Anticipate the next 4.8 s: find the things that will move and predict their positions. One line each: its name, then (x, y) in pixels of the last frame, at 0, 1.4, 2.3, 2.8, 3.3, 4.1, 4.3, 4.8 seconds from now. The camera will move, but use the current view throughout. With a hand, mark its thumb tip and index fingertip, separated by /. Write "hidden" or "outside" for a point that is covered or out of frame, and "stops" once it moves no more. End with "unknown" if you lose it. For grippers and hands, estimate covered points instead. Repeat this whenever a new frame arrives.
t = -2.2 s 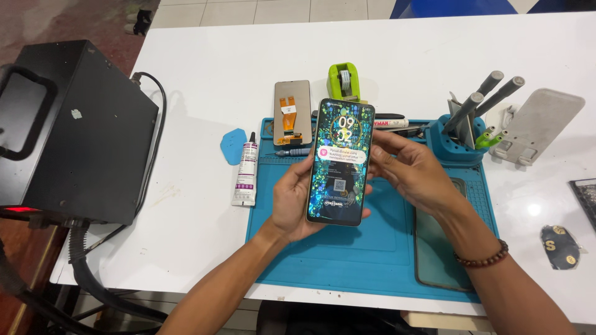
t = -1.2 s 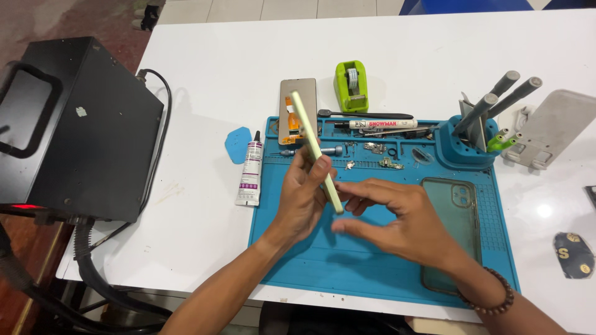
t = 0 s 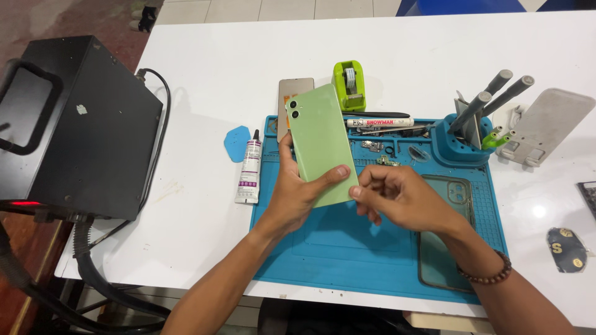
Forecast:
light green smartphone: (322, 145) (308, 139) (305, 135) (309, 134) (312, 138) (323, 142) (324, 140) (329, 141)
lime green tape dispenser: (348, 87) (348, 87) (332, 88) (335, 88) (342, 87) stops
piece of clear tape: hidden hidden (349, 96) (357, 98) (369, 99) (351, 188) stops
left hand: (340, 168)/(303, 129) (321, 163)/(289, 117) (317, 158)/(283, 115) (318, 162)/(294, 115) (336, 174)/(304, 115) (340, 178)/(302, 114) (341, 179)/(301, 111) (347, 186)/(302, 111)
right hand: (354, 189)/(361, 199) (345, 100)/(360, 88) (350, 101)/(354, 109) (358, 101)/(364, 105) (368, 99)/(372, 101) (353, 192)/(357, 193) (353, 193)/(358, 194) (356, 193)/(362, 192)

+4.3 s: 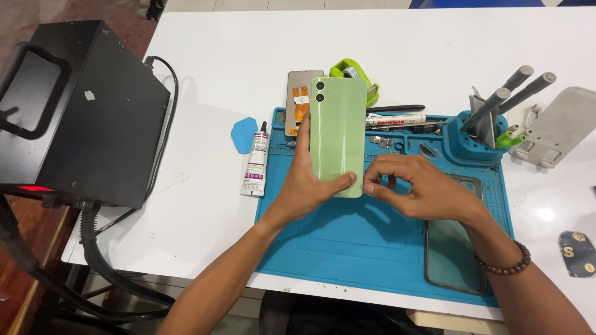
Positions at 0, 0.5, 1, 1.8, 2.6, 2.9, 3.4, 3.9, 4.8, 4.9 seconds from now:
light green smartphone: (337, 137) (342, 138) (337, 134) (331, 132) (336, 136) (336, 137) (338, 142) (337, 135) (376, 161) (381, 166)
left hand: (353, 177)/(314, 107) (359, 184)/(315, 107) (363, 188)/(314, 107) (352, 181)/(319, 111) (351, 184)/(327, 117) (353, 186)/(324, 117) (357, 197)/(327, 120) (358, 181)/(309, 116) (366, 195)/(355, 128) (361, 195)/(350, 130)
right hand: (365, 191)/(370, 193) (367, 192)/(373, 191) (375, 184)/(373, 188) (382, 175)/(366, 177) (373, 184)/(364, 193) (370, 190)/(361, 197) (363, 200)/(352, 203) (383, 181)/(366, 186) (399, 164)/(397, 139) (411, 152)/(406, 129)

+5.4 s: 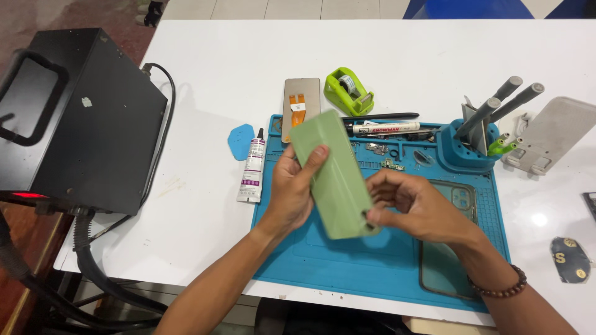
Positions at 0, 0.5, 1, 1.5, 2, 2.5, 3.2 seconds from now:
light green smartphone: (335, 175) (356, 209) (351, 214) (345, 219) (330, 197) (326, 193) (328, 192)
left hand: (321, 149)/(325, 136) (364, 186)/(361, 161) (377, 210)/(362, 170) (372, 198)/(364, 174) (347, 171)/(345, 163) (340, 166)/(338, 161) (341, 165)/(337, 158)
right hand: (371, 215)/(364, 199) (384, 180)/(383, 179) (393, 169)/(384, 189) (387, 163)/(376, 182) (378, 128)/(379, 130) (364, 104)/(364, 99) (364, 99)/(363, 109)

